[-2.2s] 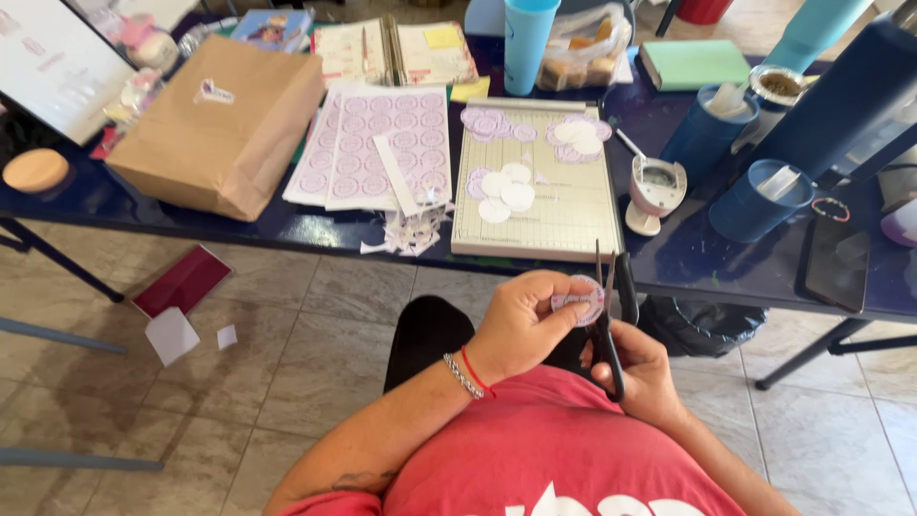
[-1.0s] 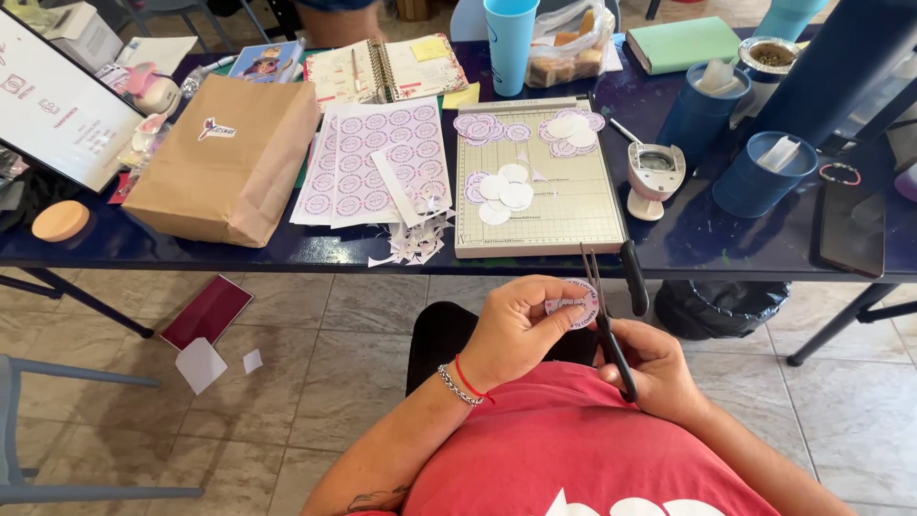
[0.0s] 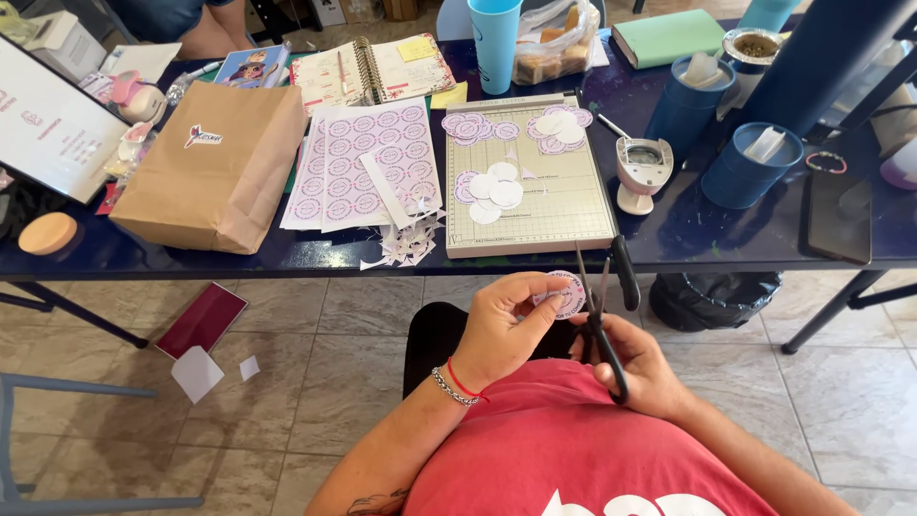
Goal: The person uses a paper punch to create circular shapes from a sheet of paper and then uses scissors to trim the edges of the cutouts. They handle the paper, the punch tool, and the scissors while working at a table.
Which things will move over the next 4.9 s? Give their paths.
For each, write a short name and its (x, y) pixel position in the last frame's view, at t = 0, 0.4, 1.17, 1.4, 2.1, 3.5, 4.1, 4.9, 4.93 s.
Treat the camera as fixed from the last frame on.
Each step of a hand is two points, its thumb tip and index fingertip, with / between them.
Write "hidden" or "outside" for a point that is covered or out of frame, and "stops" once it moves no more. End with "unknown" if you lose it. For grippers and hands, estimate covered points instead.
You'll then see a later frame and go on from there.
black-handled scissors: (595, 320) (621, 298) (636, 279) (582, 310) stops
left hand: (561, 299)/(566, 277) (564, 300)/(558, 261) (572, 312)/(569, 287) (562, 297)/(548, 254) (558, 300)/(547, 276) stops
right hand: (594, 369)/(575, 319) (575, 341)/(585, 292) (583, 315)/(601, 280) (561, 353)/(560, 308) (580, 359)/(572, 322) (573, 366)/(570, 332) stops

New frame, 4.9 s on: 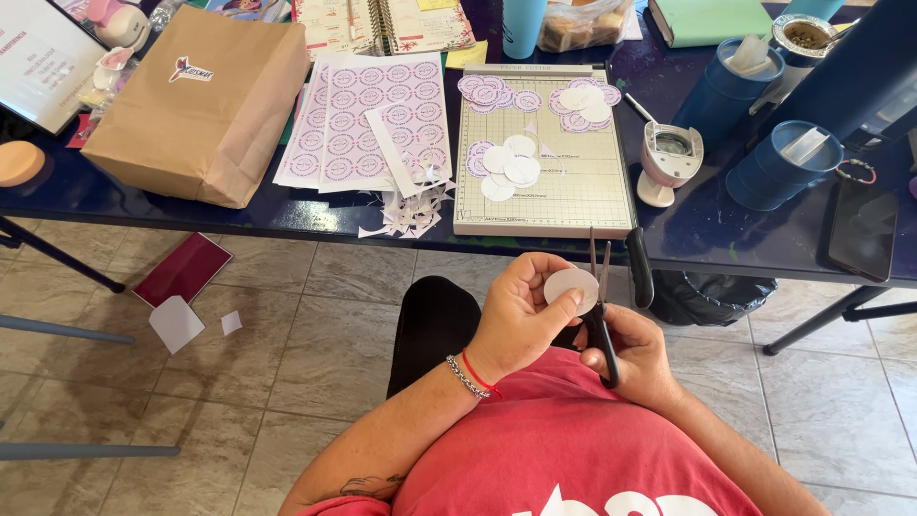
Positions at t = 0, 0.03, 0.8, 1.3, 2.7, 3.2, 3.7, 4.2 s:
black-handled scissors: (599, 310) (599, 310) (595, 311) (595, 311) (641, 301) (650, 267) (648, 274) (724, 266)
round purple-printed paper cutout: (572, 291) (572, 291) (568, 292) (565, 290) (566, 295) (584, 295) (574, 290) (530, 192)
left hand: (580, 298)/(570, 271) (580, 297)/(570, 270) (575, 298)/(570, 270) (574, 297)/(571, 268) (574, 302)/(572, 274) (578, 298)/(577, 331) (568, 292)/(570, 318) (527, 199)/(530, 184)
right hand: (580, 360)/(581, 327) (581, 359)/(581, 326) (578, 362)/(580, 325) (577, 362)/(580, 324) (586, 325)/(613, 277) (598, 304)/(615, 272) (598, 315)/(611, 279) (699, 301)/(679, 259)

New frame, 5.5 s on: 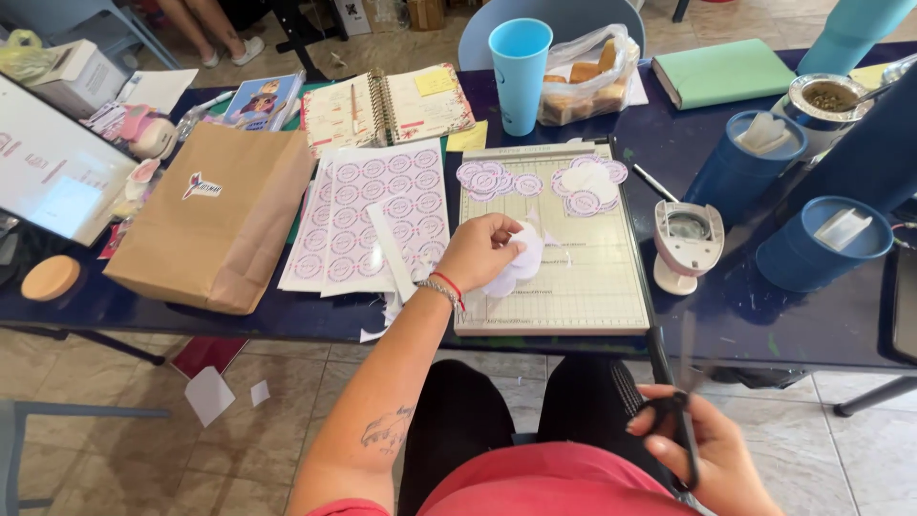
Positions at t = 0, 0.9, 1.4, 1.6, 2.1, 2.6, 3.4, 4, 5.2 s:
black-handled scissors: (679, 404) (657, 429) (654, 458) (616, 510) (598, 465) (607, 447) stops
round purple-printed paper cutout: (524, 244) (602, 486) (541, 406) (546, 386) (532, 411) (571, 443) stops
left hand: (522, 253)/(521, 237) outside (553, 464)/(542, 415) (595, 509)/(535, 367) (530, 443)/(522, 406) (575, 474)/(570, 438) stops
right hand: (651, 443)/(646, 393) (599, 479)/(610, 422) outside/(606, 451) outside/(572, 509) outside/(570, 452) (589, 508)/(580, 449) (583, 501)/(585, 458) (580, 500)/(582, 462) (576, 498)/(580, 456)

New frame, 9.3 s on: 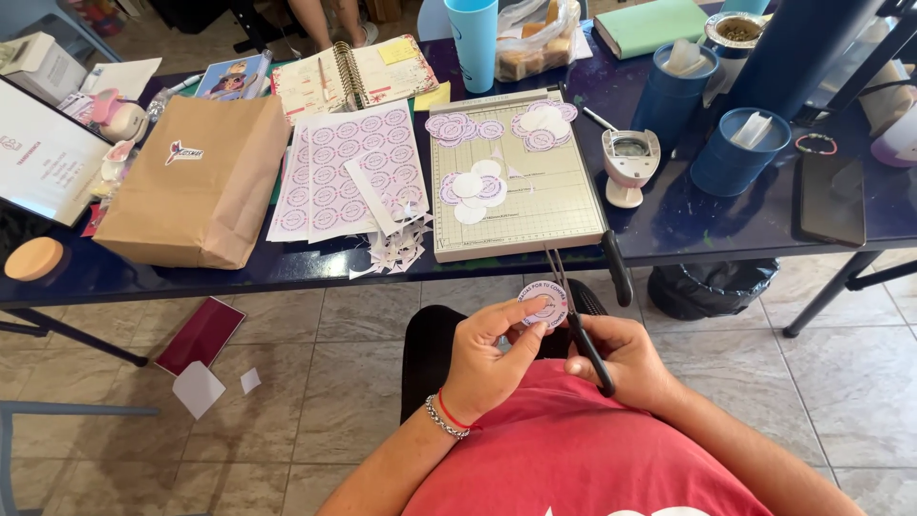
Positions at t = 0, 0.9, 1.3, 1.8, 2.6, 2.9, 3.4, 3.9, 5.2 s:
black-handled scissors: (573, 317) (572, 320) (569, 321) (584, 310) (597, 343) (606, 288) (564, 328) (568, 335) (564, 322)
round purple-printed paper cutout: (542, 305) (538, 306) (535, 307) (537, 305) (556, 335) (532, 310) (530, 318) (540, 344) (522, 316)
left hand: (542, 328)/(543, 303) (533, 328)/(538, 304) (530, 327)/(538, 304) (530, 324)/(535, 292) (532, 309)/(540, 292) (539, 312)/(528, 284) (537, 316)/(528, 296) (544, 337)/(547, 324) (529, 315)/(517, 279)
right hand: (556, 368)/(555, 332) (562, 372)/(559, 332) (563, 373)/(558, 333) (569, 356)/(562, 315) (584, 327)/(578, 313) (560, 333)/(570, 295) (557, 378)/(554, 357) (554, 380)/(545, 332) (565, 364)/(544, 332)

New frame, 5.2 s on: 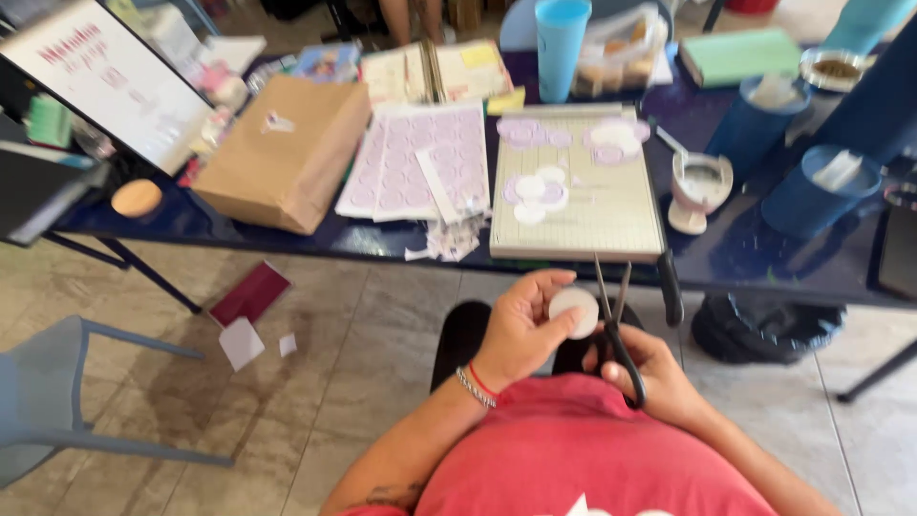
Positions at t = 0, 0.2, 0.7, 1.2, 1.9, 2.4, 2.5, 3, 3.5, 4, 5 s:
round purple-printed paper cutout: (573, 312) (576, 315) (579, 314) (586, 328) (585, 326) (585, 325) (584, 324) (584, 323) (581, 321) (579, 318) (573, 318)
left hand: (580, 313)/(574, 277) (584, 314)/(575, 284) (586, 313)/(575, 291) (595, 323)/(582, 302) (593, 324)/(580, 306) (593, 322)/(580, 304) (593, 322)/(580, 304) (591, 321)/(580, 300) (590, 320)/(579, 297) (587, 318)/(579, 293) (581, 316)/(577, 289)
right hand: (607, 368)/(589, 335) (594, 377)/(588, 348) (590, 385)/(593, 362) (595, 393)/(598, 369) (594, 389)/(598, 370) (591, 384)/(596, 363) (590, 384)/(596, 362) (592, 388)/(597, 359) (593, 387)/(597, 356) stops

